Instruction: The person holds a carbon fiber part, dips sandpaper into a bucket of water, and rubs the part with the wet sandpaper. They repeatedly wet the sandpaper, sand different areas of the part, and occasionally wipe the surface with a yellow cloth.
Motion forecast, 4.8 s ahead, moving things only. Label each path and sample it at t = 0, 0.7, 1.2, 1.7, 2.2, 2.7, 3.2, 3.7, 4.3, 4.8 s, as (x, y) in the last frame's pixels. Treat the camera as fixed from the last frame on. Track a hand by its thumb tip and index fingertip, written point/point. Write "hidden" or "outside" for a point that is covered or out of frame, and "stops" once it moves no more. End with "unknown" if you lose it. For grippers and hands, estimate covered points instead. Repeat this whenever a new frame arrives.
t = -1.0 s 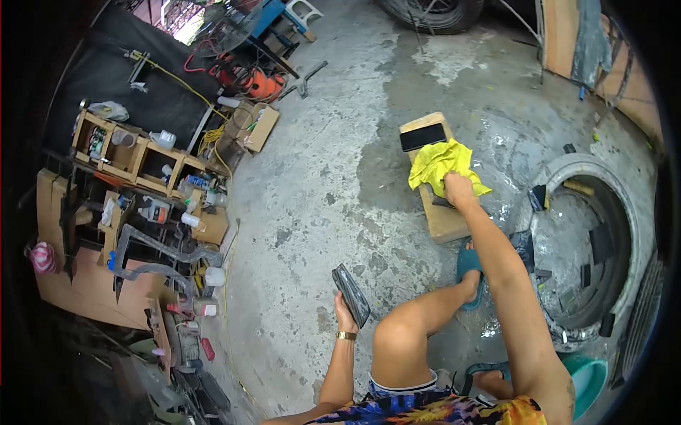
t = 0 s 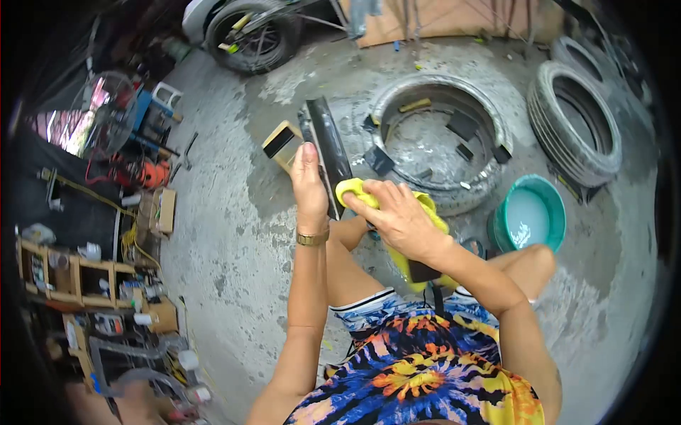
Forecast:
carbon fiber part: (328, 154) (362, 201) (285, 186) (271, 184) (282, 181) (313, 153) (422, 140) (433, 142) (428, 142) (425, 143)
yellow cloth: (417, 236) (429, 136) (344, 109) (290, 135) (315, 148) (308, 147) stops
small folded black sandpaper: hidden hidden (317, 78) (318, 116) (319, 141) (389, 157) (451, 244) (444, 263) (445, 259) (444, 257)
left hand: (307, 145)/(326, 149) (346, 187)/(369, 187) (268, 180)/(284, 174) (255, 182)/(268, 176) (264, 179)/(278, 173) (289, 143)/(310, 137) (400, 123)/(423, 125) (414, 125)/(436, 130) (409, 124)/(428, 126) (407, 127)/(424, 126)
right hand: (377, 216)/(349, 196) (425, 114)/(405, 83) (313, 82)/(302, 64) (278, 121)/(269, 114) (316, 146)/(310, 142) (376, 163)/(376, 153) (439, 250)/(437, 241) (435, 270)/(434, 263) (435, 263)/(434, 255) (433, 261)/(432, 254)

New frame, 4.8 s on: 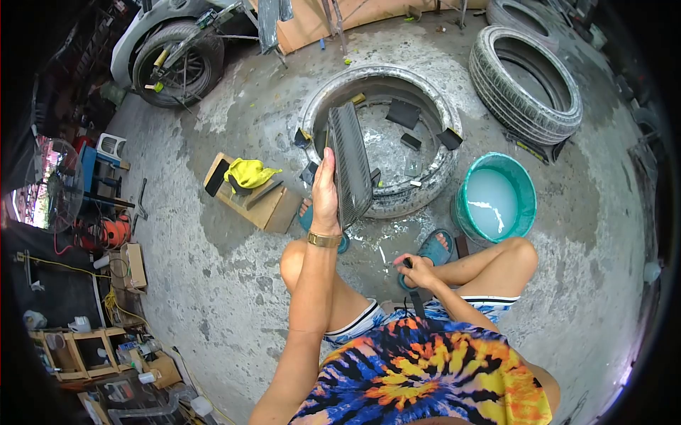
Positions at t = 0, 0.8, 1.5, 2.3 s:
carbon fiber part: (350, 164) (307, 167) (327, 165) (353, 167)
small folded black sandpaper: (408, 262) (406, 208) (384, 183) (386, 177)
left hand: (324, 151)/(346, 143) (308, 156)/(314, 166) (308, 152)/(333, 131) (331, 157)/(363, 143)
right hand: (397, 269)/(395, 262) (387, 208)/(386, 200) (375, 159)/(360, 163) (388, 149)/(378, 164)

